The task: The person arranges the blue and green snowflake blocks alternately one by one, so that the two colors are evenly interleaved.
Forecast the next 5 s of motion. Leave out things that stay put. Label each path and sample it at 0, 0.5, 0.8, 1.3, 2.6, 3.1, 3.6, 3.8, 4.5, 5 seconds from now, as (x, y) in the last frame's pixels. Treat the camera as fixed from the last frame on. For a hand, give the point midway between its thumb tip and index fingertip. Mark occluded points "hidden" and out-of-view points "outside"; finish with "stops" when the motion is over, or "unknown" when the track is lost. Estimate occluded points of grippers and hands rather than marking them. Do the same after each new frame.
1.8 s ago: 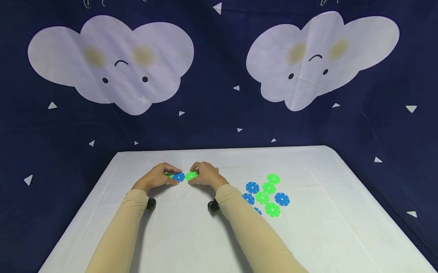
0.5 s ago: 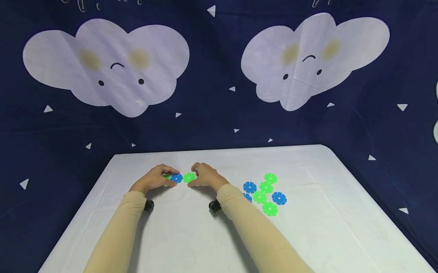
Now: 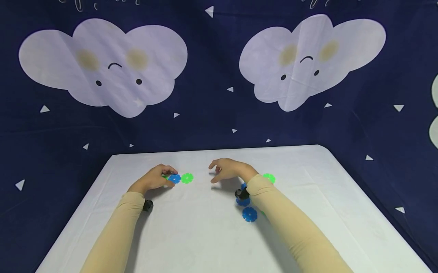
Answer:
blue snowflake block: (243, 201) (243, 201) (243, 201) (243, 201) (240, 199) (240, 198) (238, 196) (237, 196) (237, 196) (226, 185)
left hand: (177, 181) (182, 178) (188, 177) stops
right hand: (210, 176) (236, 184) (239, 192) (242, 201) (242, 202) (242, 201) (237, 199) (236, 199) (238, 199) (227, 188)

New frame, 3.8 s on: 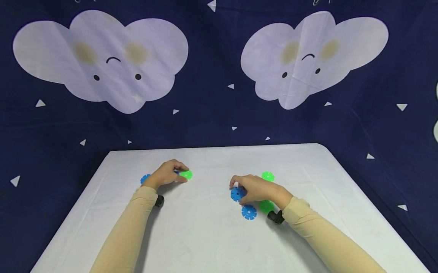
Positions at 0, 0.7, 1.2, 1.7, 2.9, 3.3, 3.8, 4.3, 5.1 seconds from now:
blue snowflake block: (237, 194) (237, 194) (227, 183) (214, 175) (200, 175) stops
right hand: (236, 197) (238, 197) (227, 186) (214, 177) (199, 176) stops

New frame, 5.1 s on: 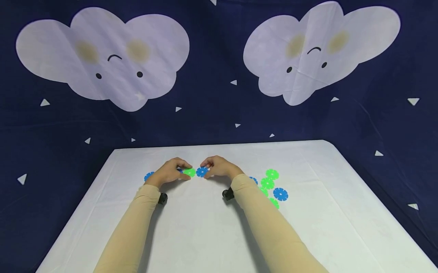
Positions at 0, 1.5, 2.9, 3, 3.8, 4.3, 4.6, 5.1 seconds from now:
left hand: (191, 173) (193, 173) (204, 172) stops
right hand: (203, 173) (202, 170) (268, 170) (270, 171) (273, 176) stops

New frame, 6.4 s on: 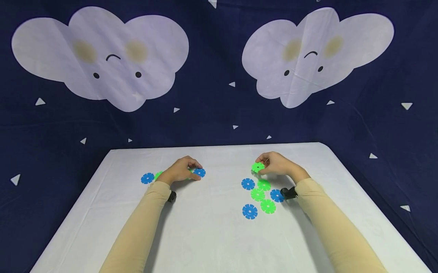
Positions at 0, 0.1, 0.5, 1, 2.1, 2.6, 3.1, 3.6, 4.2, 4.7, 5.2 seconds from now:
green snowflake block: (258, 168) (255, 166) (245, 165) (234, 166) (218, 171) (213, 173) stops
left hand: (202, 174) (202, 174) (202, 174) (202, 174) (202, 174) (202, 173) (202, 174) (202, 173) (202, 174) (206, 173) (212, 172)
right hand: (258, 169) (255, 168) (244, 167) (234, 167) (218, 173) (213, 174) (212, 174) (211, 173) (213, 172) (233, 174) (247, 184)

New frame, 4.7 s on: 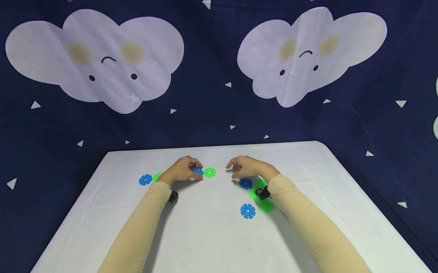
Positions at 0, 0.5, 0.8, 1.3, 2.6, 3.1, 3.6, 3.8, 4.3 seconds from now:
blue snowflake block: (246, 184) (246, 184) (245, 183) (245, 184) (244, 182) (245, 183) (242, 179) (238, 176) (230, 172)
left hand: (203, 174) (210, 172) stops
right hand: (230, 174) (245, 183) (245, 185) (246, 185) (244, 185) (245, 186) (243, 182) (239, 178) (231, 174)

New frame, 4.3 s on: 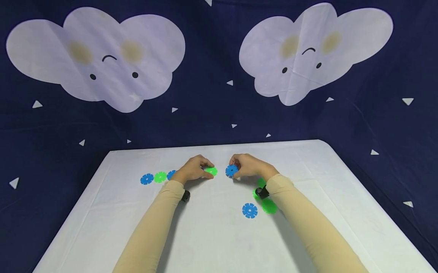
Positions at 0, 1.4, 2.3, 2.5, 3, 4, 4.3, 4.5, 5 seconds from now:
blue snowflake block: (232, 171) (223, 172) stops
left hand: (214, 172) (214, 173) (216, 172) (216, 172) (221, 172) (226, 172) stops
right hand: (232, 173) (224, 173) (230, 171) (235, 171) (252, 177) (262, 197) stops

